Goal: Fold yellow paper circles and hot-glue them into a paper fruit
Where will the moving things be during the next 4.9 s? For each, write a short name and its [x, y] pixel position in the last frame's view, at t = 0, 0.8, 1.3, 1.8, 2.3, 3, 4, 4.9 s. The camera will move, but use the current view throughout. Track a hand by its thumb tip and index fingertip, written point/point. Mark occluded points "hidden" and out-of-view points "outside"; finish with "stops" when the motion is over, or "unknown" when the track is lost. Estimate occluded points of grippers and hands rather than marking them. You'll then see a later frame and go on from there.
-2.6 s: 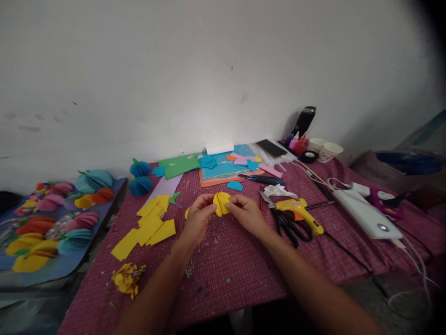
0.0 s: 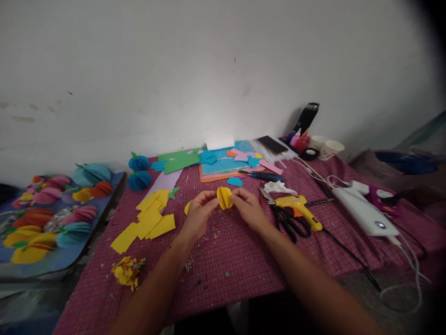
layered yellow paper fruit piece: [224, 197] [225, 197] [226, 196] [223, 197] [221, 200] [216, 198] [220, 203] [223, 207]
right hand: [231, 196]/[233, 201] [234, 194]/[235, 194] [233, 195]/[233, 195] [233, 194]/[231, 194] [237, 188]/[236, 188] [240, 185]/[240, 203] [225, 202]/[226, 207] [232, 195]/[231, 203]

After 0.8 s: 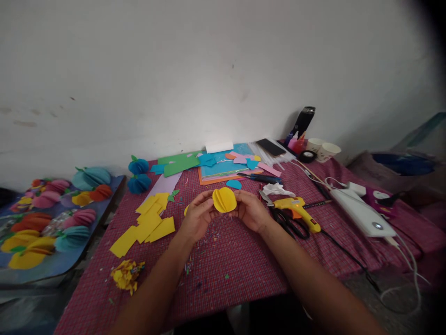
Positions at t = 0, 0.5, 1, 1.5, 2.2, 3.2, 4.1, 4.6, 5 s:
layered yellow paper fruit piece: [224, 200] [225, 199] [222, 199] [220, 203] [216, 201] [220, 205] [222, 210] [225, 211] [222, 207]
left hand: [214, 199]/[215, 193] [214, 199]/[215, 193] [215, 201]/[213, 191] [218, 203]/[214, 194] [214, 202]/[210, 196] [221, 203]/[219, 204] [222, 204]/[221, 206] [223, 205]/[223, 208] [220, 202]/[219, 204]
right hand: [232, 196]/[234, 197] [232, 198]/[231, 197] [232, 196]/[230, 197] [236, 191]/[234, 191] [239, 188]/[238, 206] [224, 205]/[225, 209] [231, 198]/[230, 205] stops

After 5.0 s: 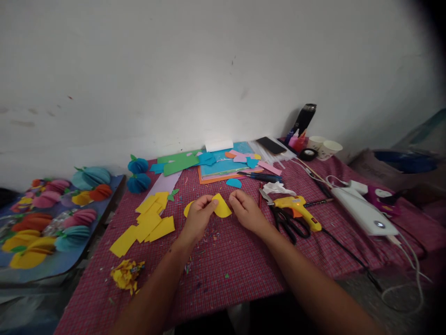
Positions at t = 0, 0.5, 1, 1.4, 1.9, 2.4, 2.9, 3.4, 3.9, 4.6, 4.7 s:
layered yellow paper fruit piece: [222, 207] [219, 205] [223, 209] [224, 210] [223, 207] [224, 215] [218, 216] [215, 206] [213, 202] [215, 203] [218, 204]
left hand: [219, 201]/[219, 203] [216, 199]/[216, 202] [220, 202]/[220, 204] [222, 204]/[222, 206] [220, 201]/[219, 205] [223, 204]/[221, 210] [220, 205]/[217, 210] [214, 199]/[214, 200] [208, 195]/[210, 195] [215, 200]/[215, 195] [216, 201]/[216, 197]
right hand: [231, 197]/[232, 206] [248, 185]/[247, 197] [228, 199]/[229, 205] [233, 195]/[233, 203] [243, 190]/[242, 200] [240, 226]/[232, 211] [224, 263]/[224, 273] [186, 297]/[189, 291] [190, 305]/[175, 294] [223, 203]/[222, 191] [222, 205]/[220, 199]

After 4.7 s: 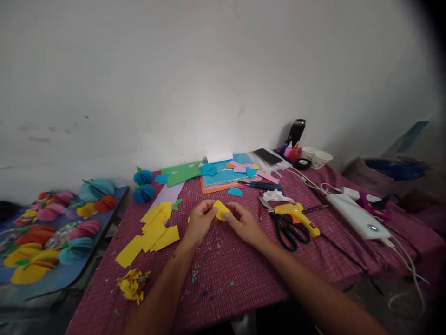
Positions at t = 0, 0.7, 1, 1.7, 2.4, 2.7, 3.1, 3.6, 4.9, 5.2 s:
layered yellow paper fruit piece: [221, 210] [230, 206] [231, 212] [231, 214] [235, 220] [234, 220] [237, 224] [241, 224] stops
folded yellow paper half-circle: hidden hidden hidden hidden [200, 212] [199, 213] [199, 214] [190, 200] [249, 197] [266, 195]
left hand: [219, 208]/[219, 204] [226, 210]/[225, 216] [226, 212]/[224, 219] [226, 214]/[225, 221] [199, 219]/[197, 217] [197, 221]/[197, 218] [194, 218]/[194, 223] [191, 202]/[188, 209] [237, 236]/[243, 232] [236, 235]/[241, 233]
right hand: [225, 212]/[223, 206] [230, 210]/[230, 218] [231, 211]/[230, 219] [231, 212]/[233, 220] [237, 215]/[233, 215] [236, 216]/[237, 219] [239, 209]/[241, 214] [244, 202]/[241, 205] [257, 192]/[255, 198] [268, 194]/[272, 195]

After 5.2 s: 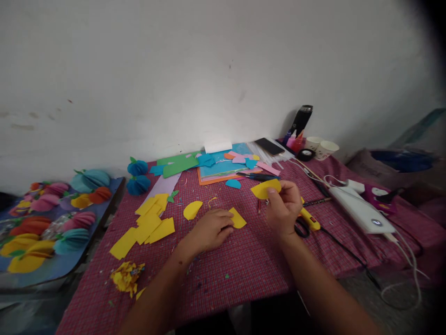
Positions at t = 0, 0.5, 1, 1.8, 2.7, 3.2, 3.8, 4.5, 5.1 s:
folded yellow paper half-circle: [266, 189] [243, 199] [245, 198] [244, 202] [240, 199] [227, 213] [227, 205] [242, 190] [234, 199]
left hand: [233, 230]/[238, 228] [230, 218]/[228, 227] [224, 219]/[222, 221] [214, 219]/[213, 223] [210, 229]/[210, 242] [225, 225]/[223, 227] [221, 212]/[214, 224] [216, 211]/[209, 211] [216, 204]/[210, 203]
right hand: [268, 188]/[273, 189] [244, 197]/[245, 198] [247, 195]/[246, 194] [246, 199]/[245, 198] [240, 196]/[243, 199] [225, 214]/[231, 212] [225, 211]/[227, 216] [241, 193]/[244, 201] [235, 203]/[234, 207]

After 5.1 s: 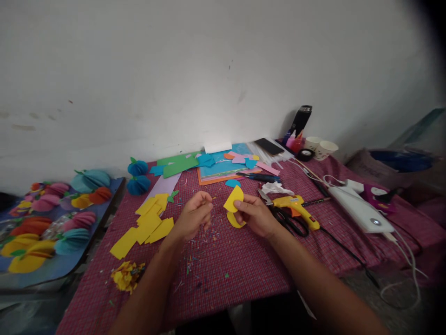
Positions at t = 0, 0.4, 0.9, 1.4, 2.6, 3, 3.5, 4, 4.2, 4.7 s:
folded yellow paper half-circle: [233, 199] [224, 218] [222, 232] [224, 210] [228, 218] [229, 219] [232, 218] [232, 219] [231, 218] [225, 208]
left hand: [215, 204]/[210, 203] [216, 204]/[211, 204] [212, 199]/[213, 199] [223, 209]/[223, 212] [226, 213]/[224, 209] [227, 213]/[227, 208] [233, 215]/[234, 207] [233, 217]/[236, 209] [232, 218]/[233, 207] [225, 209]/[223, 210]
right hand: [235, 203]/[233, 207] [225, 222]/[221, 226] [223, 236]/[224, 239] [233, 201]/[232, 210] [250, 226]/[243, 219] [247, 232]/[240, 226] [249, 228]/[245, 228] [246, 232]/[242, 232] [253, 230]/[243, 227] [250, 228]/[245, 230]

